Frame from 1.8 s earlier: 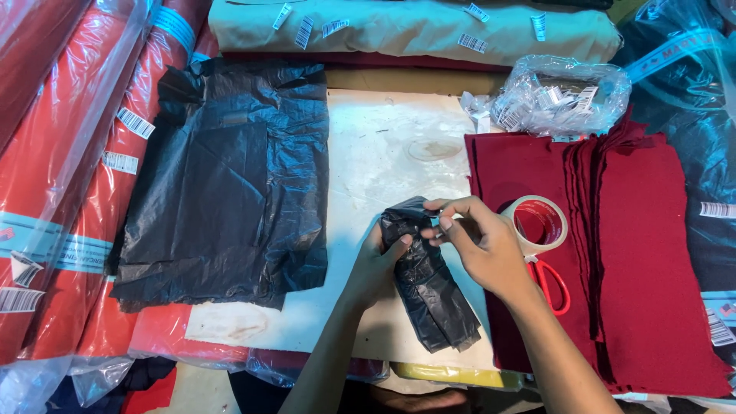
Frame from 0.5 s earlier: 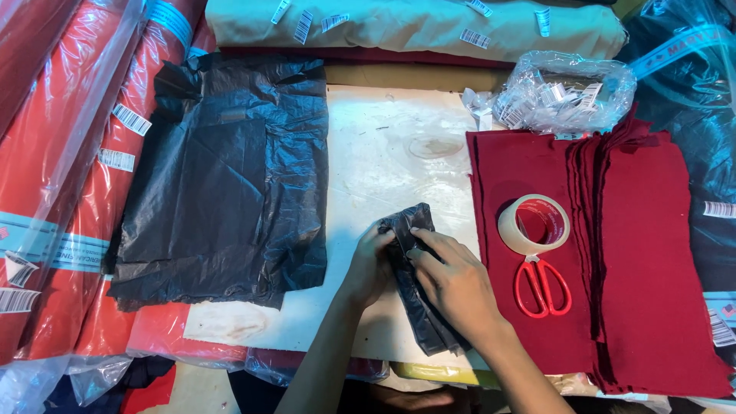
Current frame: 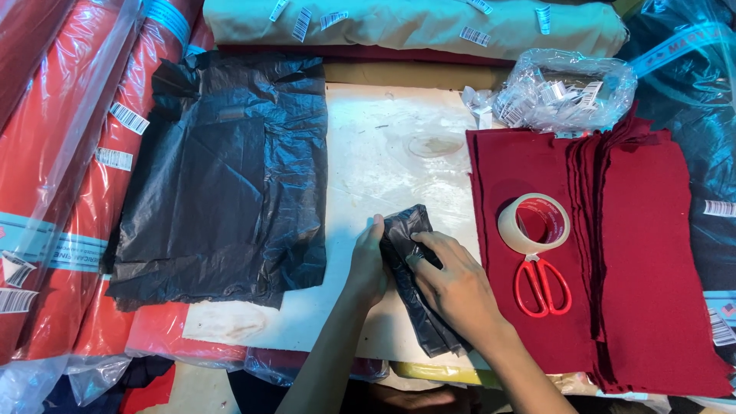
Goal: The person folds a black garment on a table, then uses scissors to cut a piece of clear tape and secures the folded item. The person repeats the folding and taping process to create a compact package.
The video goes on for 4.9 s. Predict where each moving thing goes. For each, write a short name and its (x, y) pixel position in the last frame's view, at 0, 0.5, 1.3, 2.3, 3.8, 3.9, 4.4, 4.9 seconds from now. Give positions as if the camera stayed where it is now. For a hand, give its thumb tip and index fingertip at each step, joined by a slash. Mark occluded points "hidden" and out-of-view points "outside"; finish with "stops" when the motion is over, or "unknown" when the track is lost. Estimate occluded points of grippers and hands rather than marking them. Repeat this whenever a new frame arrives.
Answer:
black plastic-wrapped package: (416, 283) (419, 286) (418, 287) (418, 285) (416, 270) (416, 268) (435, 262) (429, 279)
left hand: (395, 206)/(393, 211) (396, 212)/(410, 235) (392, 206)/(409, 237) (401, 218)/(410, 225) (396, 211)/(406, 226) (395, 210)/(405, 227) (385, 229)/(397, 210) (403, 223)/(401, 216)
right hand: (419, 267)/(415, 268) (421, 268)/(420, 271) (421, 271)/(415, 268) (423, 278)/(420, 276) (408, 309)/(421, 269) (406, 307)/(420, 267) (459, 302)/(445, 259) (447, 272)/(440, 284)

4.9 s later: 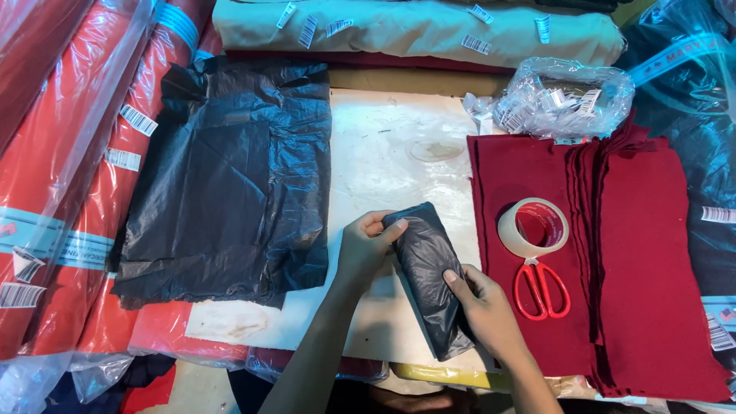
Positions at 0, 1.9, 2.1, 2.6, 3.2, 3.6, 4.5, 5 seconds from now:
black plastic-wrapped package: (430, 279) (448, 287) (450, 296) (416, 260) (455, 287) (449, 279) (427, 274) (443, 244)
left hand: (405, 224)/(403, 217) (409, 245)/(418, 215) (416, 254)/(427, 216) (426, 259)/(430, 225) (413, 253)/(415, 215) (421, 264)/(427, 226) (437, 314)/(461, 261) (428, 263)/(439, 226)
right hand: (448, 273)/(441, 286) (390, 263)/(414, 215) (396, 239)/(414, 211) (415, 243)/(427, 211) (414, 256)/(438, 222) (397, 248)/(421, 211) (502, 297)/(502, 270) (483, 290)/(490, 263)

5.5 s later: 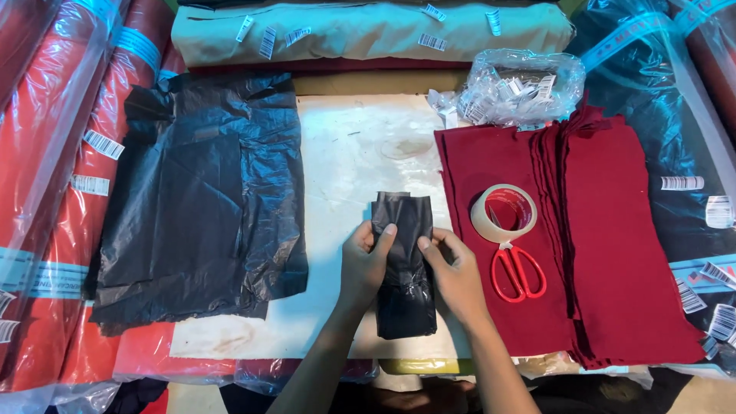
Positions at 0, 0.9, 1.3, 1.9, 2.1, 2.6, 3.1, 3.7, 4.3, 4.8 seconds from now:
black plastic-wrapped package: (404, 266) (399, 273) (399, 273) (400, 278) (400, 279) (397, 278) (397, 279) (400, 287) (402, 289) (401, 293)
left hand: (390, 227)/(395, 238) (402, 223)/(395, 227) (393, 211)/(393, 227) (395, 220)/(393, 228) (393, 221)/(392, 228) (405, 220)/(396, 227) (404, 231)/(398, 226) (399, 222)/(398, 222) (399, 239)/(393, 232) (399, 242)/(398, 239)
right hand: (415, 242)/(414, 239) (419, 233)/(424, 231) (416, 239)/(413, 233) (414, 241)/(419, 238) (411, 245)/(412, 240) (417, 243)/(414, 242) (418, 248)/(412, 244) (416, 250)/(411, 240) (422, 251)/(432, 248) (418, 254)/(417, 243)

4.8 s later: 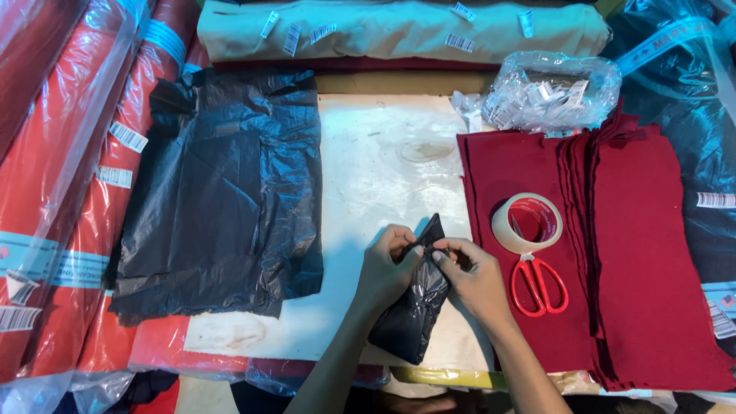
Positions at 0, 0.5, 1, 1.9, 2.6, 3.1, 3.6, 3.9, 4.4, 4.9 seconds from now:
left hand: (416, 245)/(415, 242) (423, 247)/(422, 242) (420, 252)/(419, 240) (421, 246)/(427, 241) (415, 243)/(420, 242) (423, 248)/(427, 245) (413, 244)/(420, 237) (413, 251)/(417, 236) (404, 255)/(414, 241) (413, 292)/(419, 265)
right hand: (435, 258)/(435, 247) (437, 252)/(432, 245) (433, 254)/(431, 238) (430, 252)/(431, 242) (440, 239)/(439, 242) (431, 240)/(436, 236) (430, 257)/(424, 247) (432, 260)/(423, 253) (434, 277)/(425, 261) (449, 278)/(447, 261)

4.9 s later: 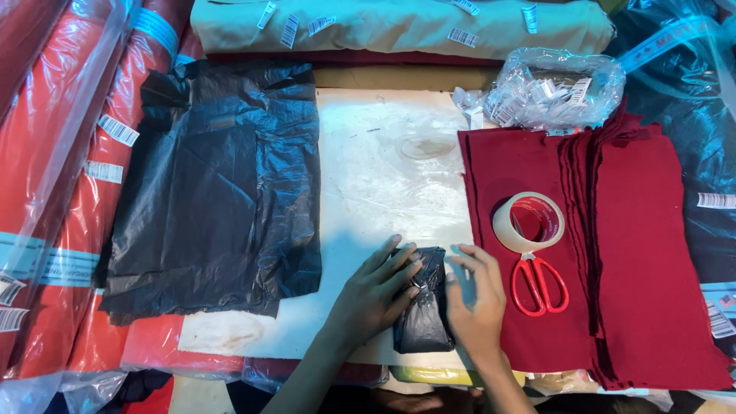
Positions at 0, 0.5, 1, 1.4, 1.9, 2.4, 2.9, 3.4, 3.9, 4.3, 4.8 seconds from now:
roll of clear tape: (529, 222) (529, 222) (529, 222) (529, 222) (529, 222) (529, 222) (529, 222) (529, 222) (529, 220) (457, 226) (431, 233)
left hand: (417, 291)/(423, 265) (418, 293)/(421, 270) (413, 254)/(413, 238) (410, 258)/(414, 249) (413, 276)/(417, 268) (415, 304)/(418, 278) (415, 315)/(419, 288) (417, 316)/(419, 291) (415, 318)/(420, 292) (416, 317)/(420, 291) (415, 307)/(414, 277)
right hand: (453, 277)/(451, 260) (447, 272)/(444, 252) (446, 260)/(444, 250) (445, 263)/(445, 248) (440, 273)/(430, 247) (434, 281)/(425, 260) (431, 297)/(423, 284) (427, 294)/(420, 271) (513, 252)/(519, 228) (464, 257)/(461, 252) (433, 257)/(433, 269)

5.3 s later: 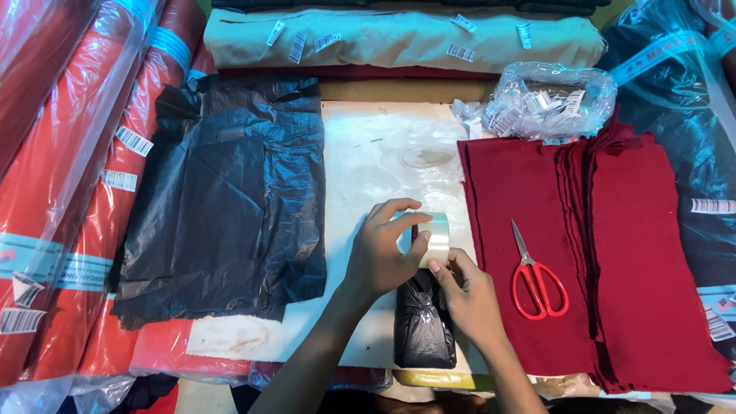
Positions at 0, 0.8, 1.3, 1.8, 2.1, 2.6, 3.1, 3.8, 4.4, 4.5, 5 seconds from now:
roll of clear tape: (430, 239) (434, 236) (430, 222) stops
red-handled scissors: (532, 276) (532, 276) (532, 276) (532, 276) (532, 276) (532, 276) (531, 274) (529, 273) (500, 211) (494, 207) (484, 199)
left hand: (425, 233)/(427, 217) (417, 240)/(422, 226) (437, 219)/(425, 213) (422, 190)/(425, 194) (420, 202)/(415, 187) (422, 206)/(432, 204) (424, 207)/(435, 185) stops
right hand: (434, 262)/(433, 270) (432, 261)/(434, 267) (431, 233)/(429, 234) (439, 203)/(439, 193) (447, 197)/(441, 195) (450, 194)/(442, 192) (463, 201)/(478, 160) (531, 292)/(545, 264) (491, 245)/(484, 203) (486, 239)/(477, 198) (483, 229)/(466, 192)

